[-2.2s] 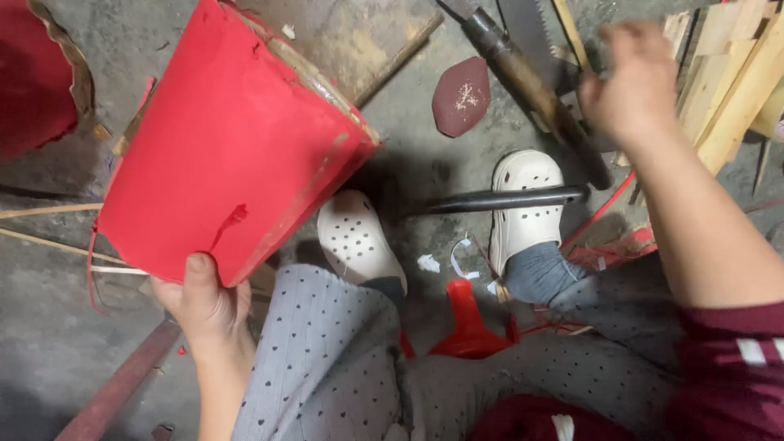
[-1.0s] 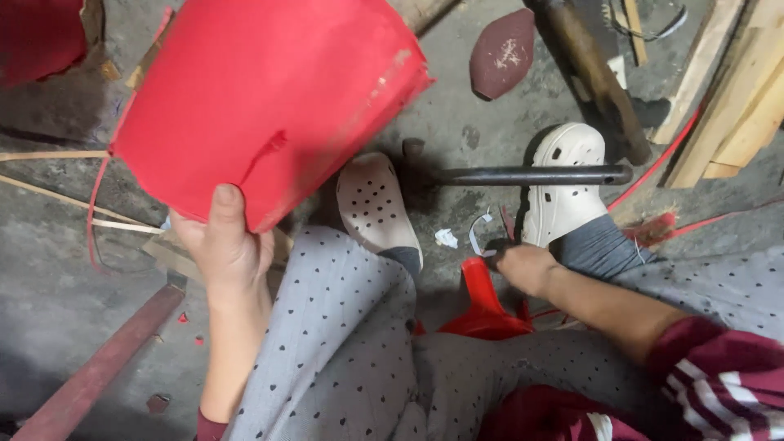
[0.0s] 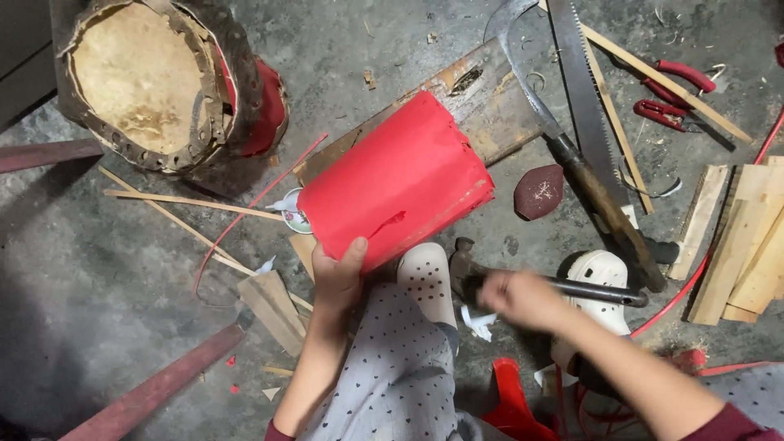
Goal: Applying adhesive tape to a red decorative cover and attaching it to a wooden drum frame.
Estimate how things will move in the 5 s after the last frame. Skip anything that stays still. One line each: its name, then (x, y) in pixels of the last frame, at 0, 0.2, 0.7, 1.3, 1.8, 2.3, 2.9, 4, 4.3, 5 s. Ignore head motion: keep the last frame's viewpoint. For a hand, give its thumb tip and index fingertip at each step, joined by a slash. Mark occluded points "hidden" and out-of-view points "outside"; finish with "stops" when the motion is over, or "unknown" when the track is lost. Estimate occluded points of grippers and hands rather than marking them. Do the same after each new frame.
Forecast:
wooden drum frame with red paper cover: (397, 184) (396, 180) (370, 166) (371, 163) (370, 164) (365, 170) (373, 175) (382, 169) (395, 181) (397, 171)
left hand: (371, 234)/(353, 220) (368, 231)/(350, 214) (269, 229)/(334, 175) (342, 220)/(323, 207) (339, 212)/(304, 191) (332, 208)/(307, 191) (355, 218)/(297, 187) (335, 210)/(324, 187) (348, 218)/(331, 198) (376, 225)/(330, 195)
right hand: (483, 299)/(484, 302) (494, 179)/(503, 161) (405, 178)/(407, 171) (398, 148)/(406, 146) (396, 125)/(405, 130) (386, 136)/(380, 145) (412, 202)/(395, 191) (434, 203)/(418, 195) (489, 174)/(476, 167) (468, 170)/(467, 164)

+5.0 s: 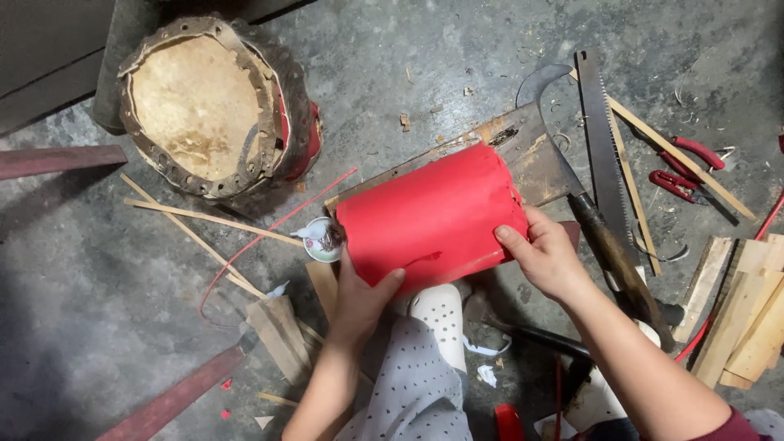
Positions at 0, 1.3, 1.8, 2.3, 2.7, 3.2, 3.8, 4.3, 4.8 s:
wooden drum frame with red paper cover: (431, 220) hidden (402, 223) (403, 226) (421, 215) (433, 220) stops
roll of white double-sided tape: hidden hidden hidden hidden (645, 211) (503, 235) (525, 271) (526, 296) (461, 323)

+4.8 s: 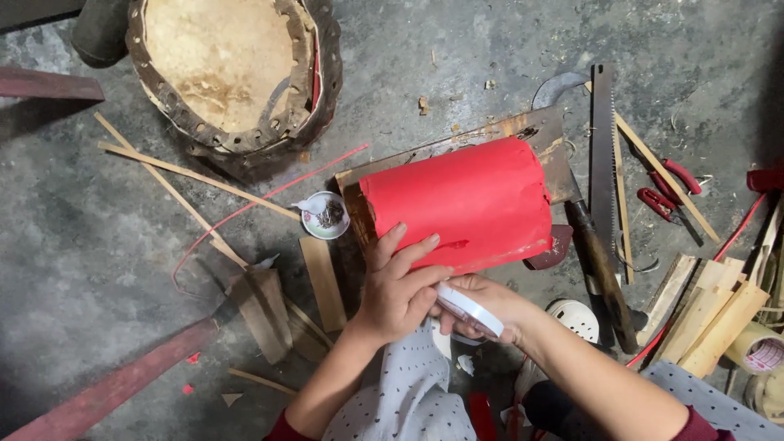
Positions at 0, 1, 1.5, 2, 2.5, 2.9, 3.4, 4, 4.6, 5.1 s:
wooden drum frame with red paper cover: (453, 208) (457, 208) (456, 206) (455, 209) (457, 207) (457, 207) (457, 206) (456, 196) (460, 196) (460, 188)
roll of white double-sided tape: (468, 311) (436, 295) (438, 295) (449, 293) (450, 295) (448, 295) (448, 296) (497, 295) (512, 297) (493, 317)
left hand: (432, 291)/(452, 270) (429, 294)/(420, 301) (426, 291)/(419, 301) (418, 293)/(416, 304) (407, 288)/(412, 306) (403, 291)/(409, 308) (410, 290)/(414, 305) (410, 257)/(403, 236) (410, 270)/(399, 236) (399, 257)/(382, 221)
right hand: (443, 285)/(436, 308) (460, 296)/(431, 284) (467, 295)/(447, 292) (528, 271)/(518, 271) (516, 283)/(516, 213) (518, 284)/(515, 282) (504, 270)/(505, 264) (486, 255)/(486, 254) (500, 252)/(500, 251) (463, 293)/(469, 293)

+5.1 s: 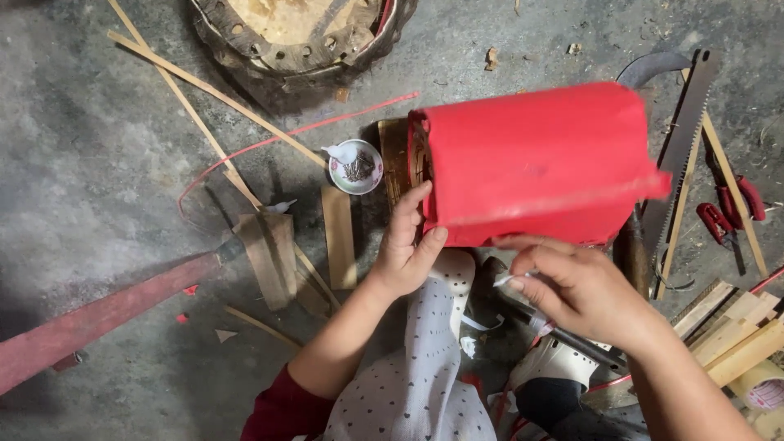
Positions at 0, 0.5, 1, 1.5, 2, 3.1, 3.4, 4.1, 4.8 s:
wooden drum frame with red paper cover: (533, 165) (531, 173) (529, 185) (534, 187) (528, 200) (527, 214) (527, 213) (504, 217) (513, 216)
roll of white double-sided tape: (543, 321) (575, 304) (567, 307) (564, 303) (558, 305) (539, 274) (537, 274) (550, 246) (620, 244)
left hand: (441, 231)/(430, 186) (442, 232)/(431, 188) (443, 247)/(423, 198) (444, 239)/(448, 216) (451, 232)/(430, 209) (446, 246)/(423, 208) (434, 220)/(422, 206) (433, 217)/(419, 211) (424, 218)/(412, 212)
right hand: (513, 287)/(517, 287) (557, 246)/(552, 242) (539, 253)/(541, 255) (527, 239)/(530, 236) (502, 245)/(516, 249) (456, 215)/(464, 215) (453, 217)/(467, 217) (498, 229)/(518, 196) (580, 230)/(582, 233)

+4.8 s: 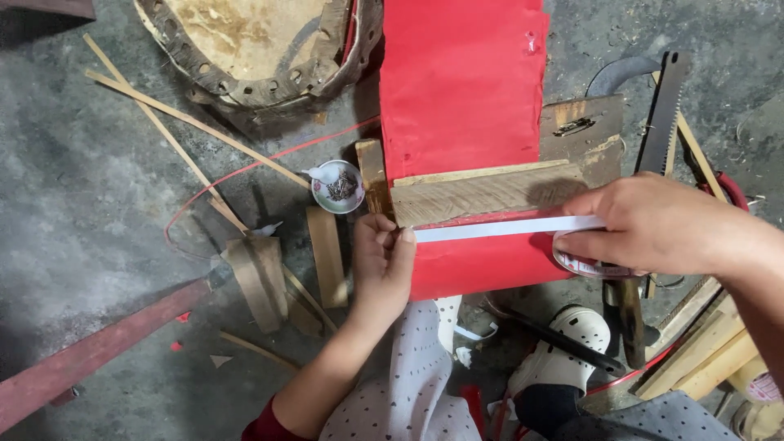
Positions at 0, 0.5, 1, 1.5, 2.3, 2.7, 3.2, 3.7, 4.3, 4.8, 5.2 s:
wooden drum frame with red paper cover: (492, 229) (495, 230) (492, 232) (491, 233) (492, 227) (492, 228) (489, 228) (487, 229) (540, 226) (535, 217) (530, 217)
roll of white double-sided tape: (597, 254) (665, 249) (673, 226) hidden hidden hidden hidden hidden hidden (633, 214) (633, 211)
left hand: (405, 236)/(393, 230) (404, 236)/(391, 232) (401, 235)/(388, 230) (398, 236)/(386, 229) (375, 226)/(391, 226) (421, 244)/(393, 223) (406, 232)/(389, 224) (400, 232)/(387, 221) (470, 256)/(517, 228) (609, 224)/(610, 211) (597, 226)/(606, 202)
right hand: (556, 241)/(560, 243) (664, 252)/(636, 250) (640, 225)/(648, 227) (614, 212)/(622, 219) (579, 207)/(563, 214) (579, 208)/(561, 217) (580, 206)/(565, 215) (577, 208)/(568, 218) (568, 210)/(568, 227) (580, 203)/(576, 208) (585, 193)/(585, 142)

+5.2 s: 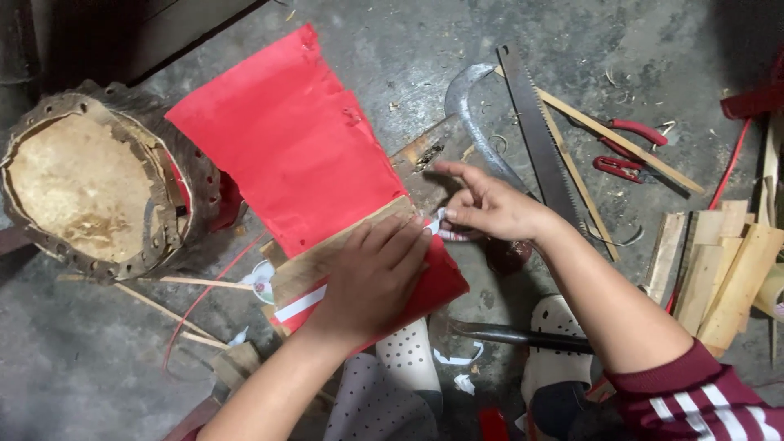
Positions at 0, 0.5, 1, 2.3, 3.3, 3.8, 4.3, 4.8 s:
roll of white double-sided tape: (463, 229) (446, 204) (446, 204) (446, 204) (446, 204) (446, 186) (621, 178) (588, 190)
small red snips: (620, 169) (604, 160) (612, 169) (451, 238) (511, 204) (462, 217) (623, 192) hidden
left hand: (430, 258)/(432, 233) (438, 286)/(424, 237) (434, 281)/(417, 244) (431, 318)/(426, 246) (429, 320)/(426, 248) (429, 315)/(424, 246) stops
right hand: (448, 215)/(435, 169) (603, 170)/(607, 147) (605, 170)/(625, 168) (459, 257)/(451, 212) (494, 215)/(516, 195) (459, 221)/(450, 211) (612, 196)/(617, 194) (572, 213)/(596, 175)

